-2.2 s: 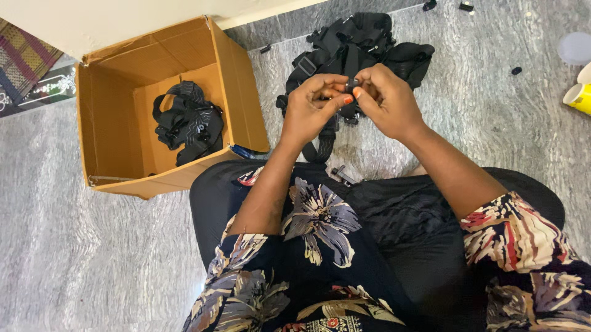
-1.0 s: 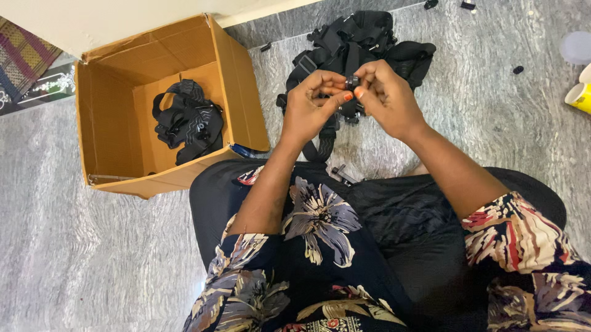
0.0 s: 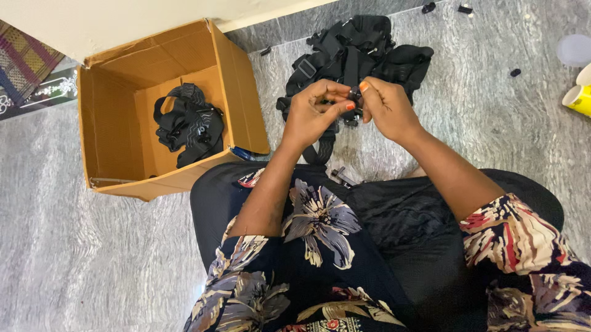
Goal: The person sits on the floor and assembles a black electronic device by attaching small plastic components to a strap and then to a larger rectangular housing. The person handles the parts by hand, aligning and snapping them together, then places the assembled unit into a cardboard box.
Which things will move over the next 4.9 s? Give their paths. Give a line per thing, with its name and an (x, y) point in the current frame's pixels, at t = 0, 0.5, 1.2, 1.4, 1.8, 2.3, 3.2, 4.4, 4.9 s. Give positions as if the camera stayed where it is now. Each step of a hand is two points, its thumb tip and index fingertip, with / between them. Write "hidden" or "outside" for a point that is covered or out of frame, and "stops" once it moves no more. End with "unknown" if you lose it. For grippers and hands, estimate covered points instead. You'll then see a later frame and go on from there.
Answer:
left hand: (348, 104)/(347, 90) (346, 101)/(343, 85) (344, 98)/(340, 84) (343, 99)/(340, 82) (345, 100)/(336, 83) (344, 99)/(331, 77) (349, 104)/(334, 84) (347, 103)/(334, 80) (344, 98)/(328, 75)
right hand: (363, 85)/(361, 103) (356, 94)/(357, 82) (353, 95)/(357, 78) (355, 97)/(356, 79) (357, 95)/(358, 84) (360, 89)/(356, 84) (364, 91)/(365, 100) (360, 91)/(359, 88) (357, 95)/(359, 79)

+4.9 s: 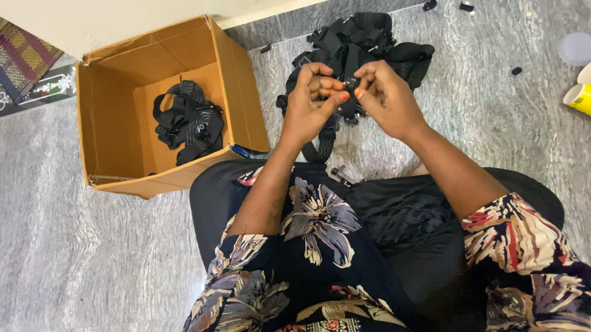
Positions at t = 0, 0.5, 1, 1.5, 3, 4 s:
left hand: (345, 97)/(329, 73) (350, 102)/(337, 76) (346, 99)/(332, 73) (350, 104)/(338, 77) (345, 98)/(344, 85) (347, 100)/(345, 86)
right hand: (358, 93)/(360, 77) (364, 86)/(361, 92) (356, 97)/(359, 79) (367, 86)/(361, 94) (357, 94)/(361, 84) (358, 94)/(358, 81)

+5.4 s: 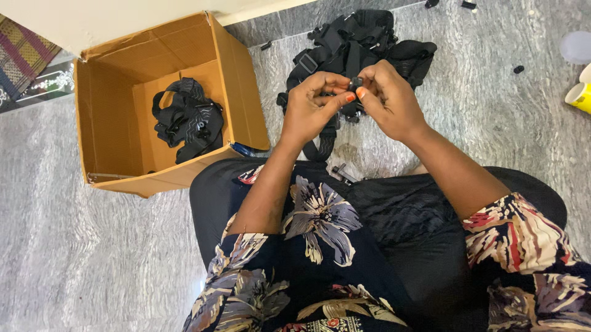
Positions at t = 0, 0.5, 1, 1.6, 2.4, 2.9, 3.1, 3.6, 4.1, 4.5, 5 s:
small black plastic mount adapter: (356, 83) (356, 88) (359, 90) (354, 83) (357, 88) (354, 83) (356, 87) (355, 89) (357, 90) (350, 83) (158, 74)
left hand: (349, 96)/(346, 82) (350, 99)/(348, 84) (351, 100)/(350, 85) (347, 96)/(345, 80) (351, 100)/(348, 85) (348, 97)/(344, 81) (350, 99)/(347, 82) (350, 100)/(347, 83) (351, 102)/(349, 84) (343, 88)/(348, 70) (149, 72)/(140, 55)
right hand: (360, 91)/(362, 79) (364, 87)/(364, 86) (368, 79)/(364, 98) (359, 93)/(363, 79) (367, 82)/(362, 92) (361, 90)/(363, 79) (366, 85)/(363, 79) (361, 95)/(364, 83) (367, 83)/(363, 95) (363, 80)/(356, 99) (382, 68)/(375, 81)

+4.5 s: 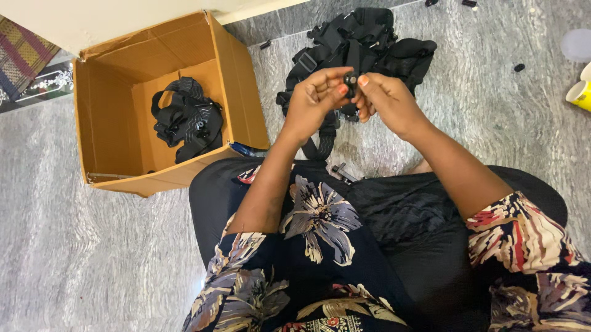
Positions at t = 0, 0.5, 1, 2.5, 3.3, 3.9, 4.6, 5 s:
small black plastic mount adapter: (351, 82) (158, 73) hidden hidden hidden hidden hidden hidden
black head strap with phone clamp: (353, 57) (353, 57) (353, 57) (353, 57) (369, 78) (341, 70) (352, 76) (342, 72)
left hand: (344, 87)/(349, 69) (149, 70)/(140, 53) (267, 64)/(253, 49) (341, 110)/(344, 89) (350, 104)/(336, 65) (333, 83)/(339, 80) (334, 85)/(325, 51) (314, 70)/(306, 41)
right hand: (364, 79)/(357, 98) (384, 67)/(377, 80) (380, 118)/(376, 102) (359, 127)/(366, 112) (379, 79)/(386, 56) (345, 110)/(354, 55) (388, 83)/(371, 55) (369, 98)/(366, 55)

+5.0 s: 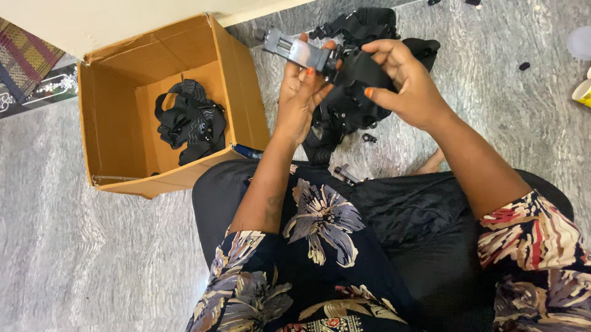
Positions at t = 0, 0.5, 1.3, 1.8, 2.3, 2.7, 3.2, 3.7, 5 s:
black head strap with phone clamp: (332, 68) (337, 69) (340, 70) (336, 70) (341, 75) (340, 84) (342, 86) (335, 86) (363, 101)
left hand: (311, 67)/(304, 38) (320, 72)/(295, 38) (315, 70)/(308, 49) (326, 77)/(300, 38) (332, 83)/(309, 43) (328, 82)/(318, 50) (330, 86)/(315, 55) (323, 78)/(321, 52) (290, 63)/(297, 44)
right hand: (368, 95)/(364, 50) (347, 107)/(357, 49) (362, 91)/(366, 57) (345, 112)/(359, 69) (369, 75)/(362, 53) (368, 85)/(364, 70) (361, 89)/(361, 78) (356, 97)/(361, 83) (380, 81)/(368, 89)

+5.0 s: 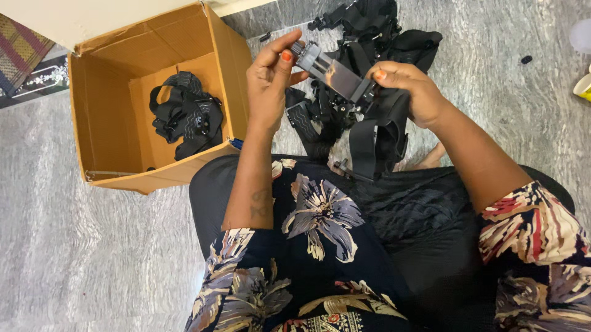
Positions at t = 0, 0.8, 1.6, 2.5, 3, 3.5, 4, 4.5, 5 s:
black head strap with phone clamp: (362, 94) (367, 93) (336, 64) (322, 56) (300, 62) stops
left hand: (288, 54)/(296, 34) (286, 56)/(287, 29) (339, 80)/(330, 40) (357, 82)/(335, 40) (328, 69)/(318, 41) stops
right hand: (381, 74)/(368, 81) (386, 68)/(373, 82) (352, 86)/(352, 58) (385, 53)/(380, 47) (383, 48)/(370, 61) (365, 80)/(370, 65) (370, 73)/(366, 70) (371, 66)/(365, 73) (371, 67)/(364, 76)

